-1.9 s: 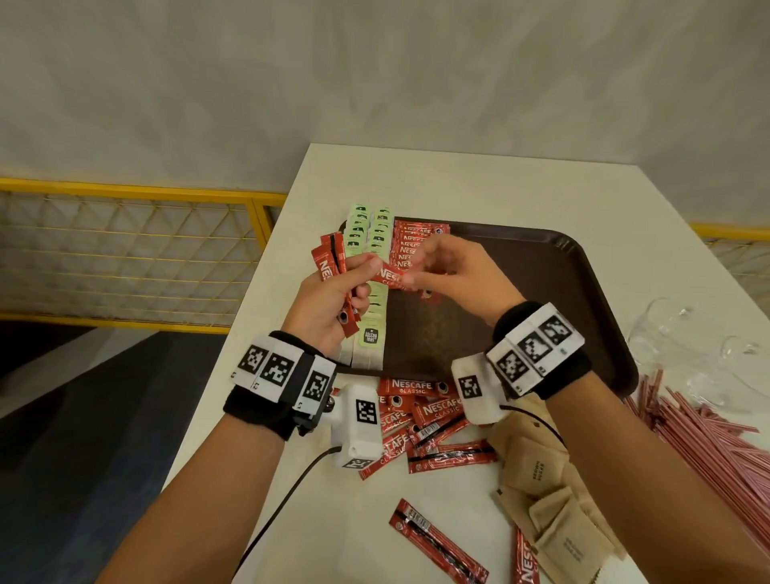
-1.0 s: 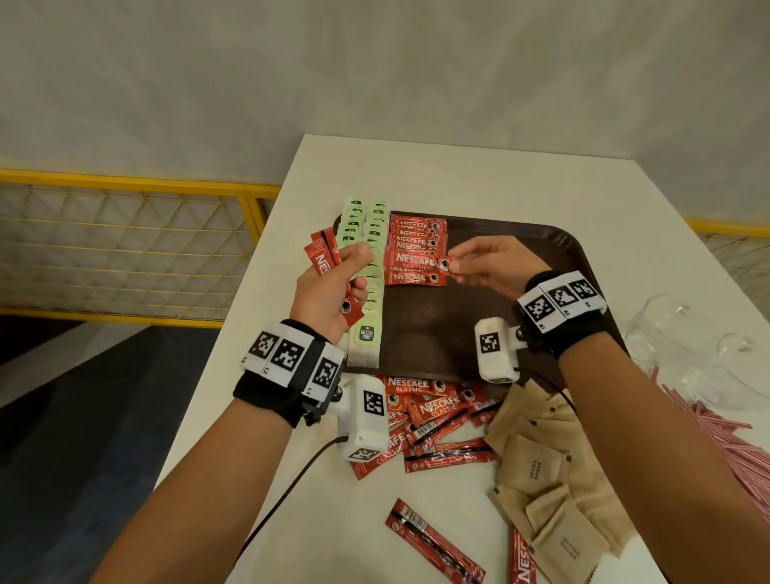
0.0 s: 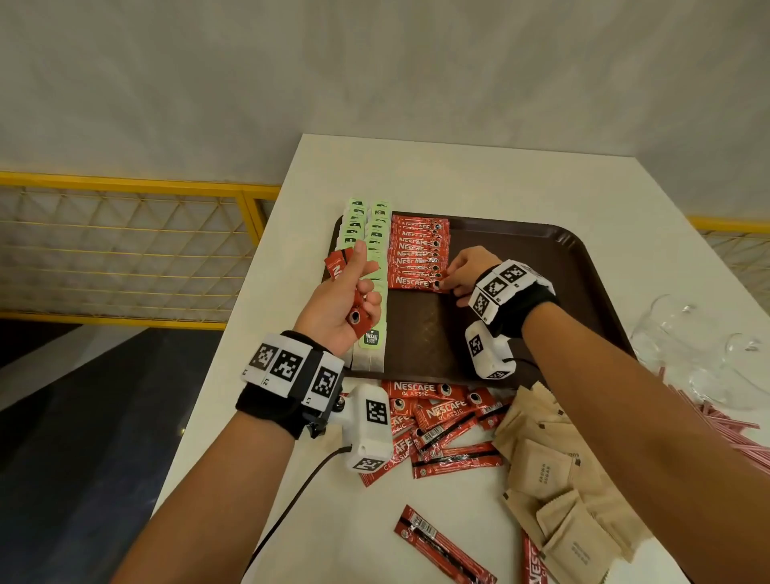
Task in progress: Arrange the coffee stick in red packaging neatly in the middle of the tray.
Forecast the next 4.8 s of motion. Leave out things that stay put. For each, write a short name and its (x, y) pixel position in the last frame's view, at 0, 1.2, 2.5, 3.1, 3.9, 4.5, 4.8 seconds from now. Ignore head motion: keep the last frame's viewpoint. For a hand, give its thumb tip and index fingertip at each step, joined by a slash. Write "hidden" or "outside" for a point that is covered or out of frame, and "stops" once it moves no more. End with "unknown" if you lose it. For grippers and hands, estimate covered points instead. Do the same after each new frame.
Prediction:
red Nescafe coffee stick: hidden (398, 275) (416, 288) (418, 295) stops
red Nescafe coffee stick: (349, 293) (354, 281) (354, 291) (383, 268) (405, 248) (422, 273) (435, 300)
left hand: (364, 240)/(377, 264) (383, 253)/(386, 256) (348, 234)/(376, 256) (381, 263)/(382, 251) (390, 273)/(391, 256) (388, 256)/(382, 243) (317, 291)/(311, 274)
right hand: (436, 289)/(447, 277) (384, 283)/(385, 274) (432, 290)/(442, 285) (398, 264)/(402, 261) (408, 253)/(410, 237) (428, 278)/(430, 274) (433, 305)/(434, 293)

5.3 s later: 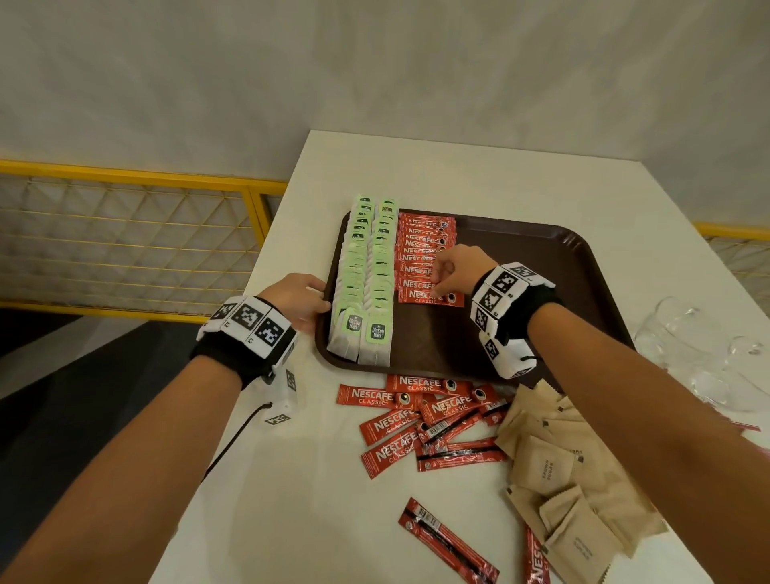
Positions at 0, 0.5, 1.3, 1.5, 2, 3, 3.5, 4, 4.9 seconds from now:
bunch of red Nescafe coffee sticks: (427, 419) (427, 419) (427, 419) (427, 419) (427, 419) (426, 407) (399, 408) (396, 407) (391, 406)
red coffee stick with black stripe: (449, 541) (449, 541) (449, 541) (449, 541) (449, 541) (453, 544) hidden hidden (396, 473)
pile of brown sugar packets: (570, 479) (570, 479) (570, 479) (570, 479) (570, 479) (570, 479) (546, 483) (555, 480) (553, 504)
left hand: (329, 309)/(331, 297) (329, 307)/(330, 295) (329, 305)/(332, 293) (329, 306)/(332, 294) (330, 274)/(321, 255) (461, 541)/(458, 390) (503, 514)/(500, 426) (493, 501)/(479, 417) (388, 494)/(397, 399)
right hand: (432, 294)/(436, 283) (420, 303)/(426, 293) (415, 291)/(423, 275) (417, 290)/(422, 276) (415, 277)/(420, 264) (487, 398)/(478, 396) (534, 523)/(496, 437) (555, 502)/(518, 427) (461, 437)/(442, 400)

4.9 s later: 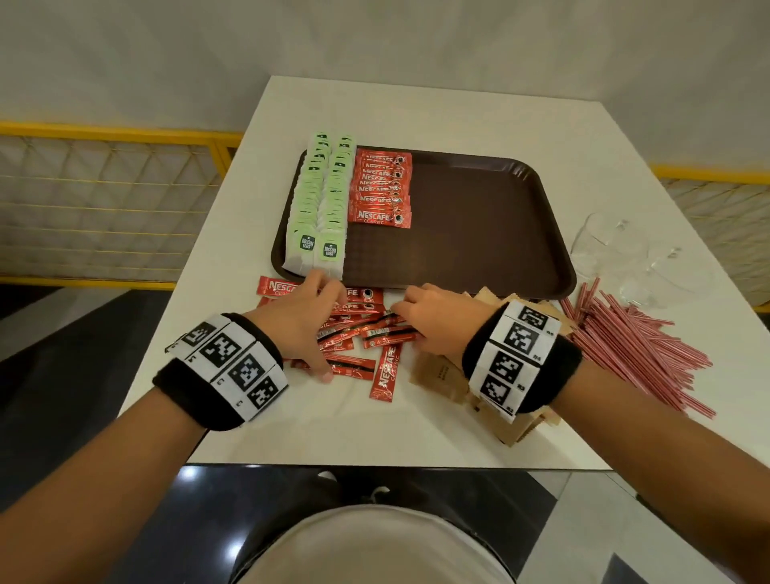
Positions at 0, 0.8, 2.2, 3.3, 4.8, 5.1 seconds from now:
bunch of red Nescafe coffee sticks: (346, 319) (336, 321) (334, 324) (292, 249) (403, 210) (360, 225)
left hand: (336, 381)/(346, 305) (324, 372)/(329, 293) (314, 351)/(318, 319) (283, 277)/(282, 284) (340, 191)/(352, 187) (317, 140)/(336, 127)
right hand: (405, 335)/(391, 308) (380, 299)/(367, 288) (339, 319)/(346, 296) (369, 238)/(367, 236) (371, 181)/(372, 174) (323, 221)/(316, 196)

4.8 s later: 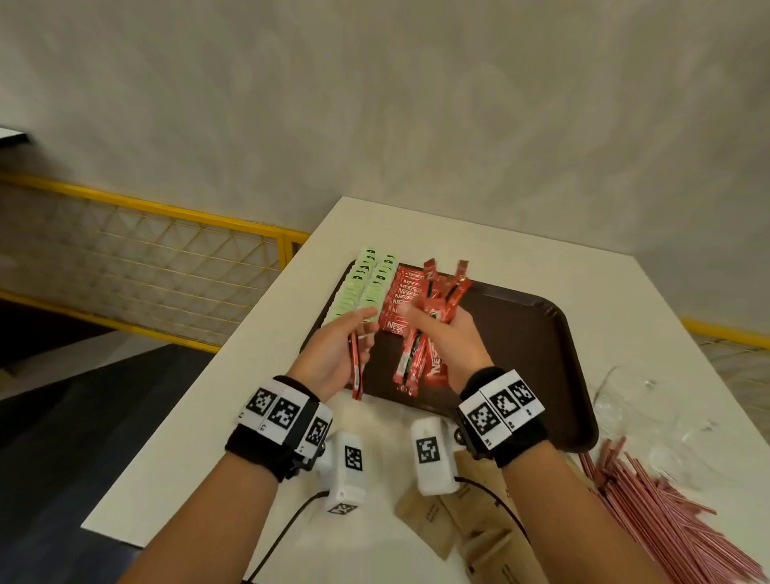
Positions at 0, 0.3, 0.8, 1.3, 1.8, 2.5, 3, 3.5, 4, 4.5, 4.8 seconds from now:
bunch of red Nescafe coffee sticks: (427, 331) (382, 336) (387, 291) (379, 300) (381, 302) (342, 321) (333, 335) (330, 345) (320, 328) (317, 310) (315, 317)
red Nescafe coffee stick: hidden hidden hidden hidden hidden hidden hidden (361, 337) (382, 318) (391, 314) (415, 336)
left hand: (372, 309)/(384, 306) (360, 268)/(379, 257) (340, 299)/(387, 318) (352, 301)/(374, 294) (341, 293)/(362, 287) (354, 293)/(366, 286) (353, 310)/(362, 307) (364, 334)/(368, 315) (352, 317)/(356, 310) (348, 299)/(344, 287) (345, 299)/(343, 293)
right hand: (400, 306)/(402, 300) (351, 333)/(350, 311) (355, 273)/(346, 270) (336, 302)/(363, 271) (352, 306)/(352, 298) (323, 345)/(333, 307) (354, 307)/(364, 321) (365, 315)/(363, 318) (397, 306)/(401, 304) (422, 313)/(420, 313) (438, 335)/(439, 332)

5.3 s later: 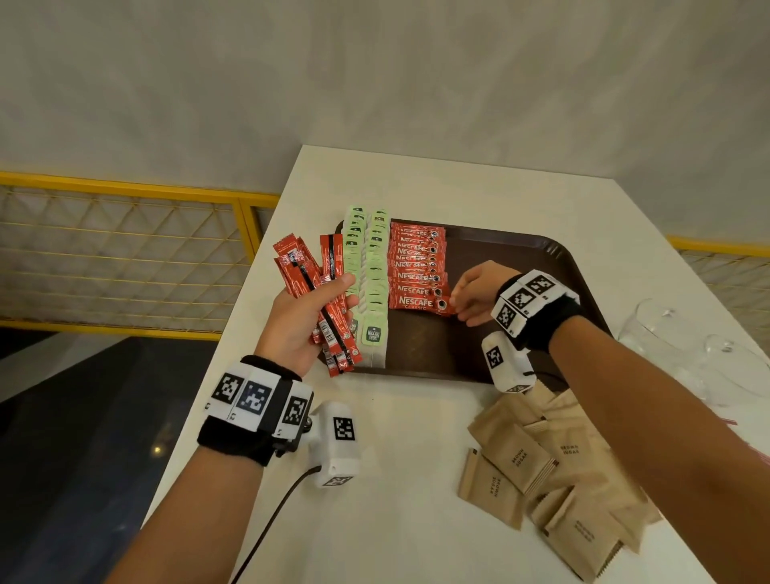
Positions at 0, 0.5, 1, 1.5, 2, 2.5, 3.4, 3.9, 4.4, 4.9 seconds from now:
bunch of red Nescafe coffee sticks: (321, 303) (328, 308) (345, 313) (365, 317) (338, 311) (329, 318) (344, 321) (350, 329) (368, 325) (350, 323)
red Nescafe coffee stick: hidden hidden hidden (399, 299) (413, 294) (437, 299) (419, 309) (425, 315) hidden hidden
red Nescafe coffee stick: hidden hidden hidden hidden hidden hidden hidden (378, 283) (413, 280) (394, 292)
left hand: (352, 278)/(348, 271) (356, 280)/(355, 272) (373, 287)/(374, 280) (405, 292)/(399, 280) (376, 287)/(362, 274) (360, 284)/(345, 276) (372, 294)/(366, 279) (392, 304)/(381, 287) (400, 288)/(393, 275) (374, 279)/(373, 275)
right hand: (452, 306)/(451, 303) (446, 303)/(447, 300) (442, 307)/(449, 294) (398, 273)/(398, 272) (444, 289)/(430, 275) (468, 299)/(464, 294) (443, 316)/(449, 314) (452, 281)/(460, 272) (397, 309)/(386, 290) (427, 312)/(421, 301)

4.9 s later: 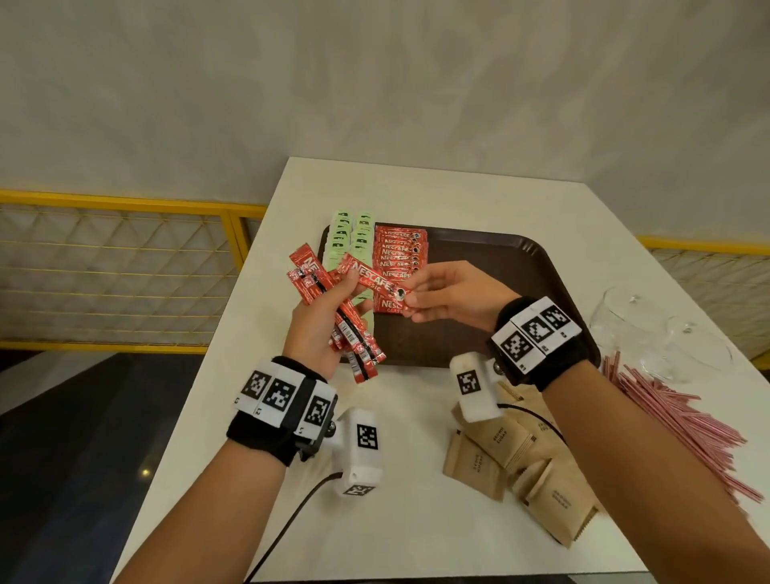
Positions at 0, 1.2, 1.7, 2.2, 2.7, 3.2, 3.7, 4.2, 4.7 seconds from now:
bunch of red Nescafe coffee sticks: (337, 313) (327, 317) (336, 318) (339, 305) (340, 315) (323, 317) (318, 320) (332, 318) (348, 315)
red Nescafe coffee stick: (377, 283) (402, 308) (403, 309) (401, 309) (397, 309) hidden hidden hidden hidden
red Nescafe coffee stick: hidden hidden hidden (356, 290) (379, 285) (404, 316) (400, 311) (403, 309) (409, 311)
left hand: (358, 270)/(357, 269) (344, 276)/(345, 276) (351, 277)/(354, 275) (350, 263)/(352, 261) (347, 269)/(355, 271) (328, 274)/(336, 276) (323, 276)/(330, 281) (337, 274)/(347, 276) (353, 274)/(359, 271)
right hand: (408, 301)/(402, 290) (424, 309)/(426, 302) (426, 310)/(428, 301) (361, 307)/(363, 305) (401, 292)/(387, 292) (425, 316)/(426, 314) (415, 315)/(421, 308) (418, 313)/(418, 304) (405, 281)/(409, 285)

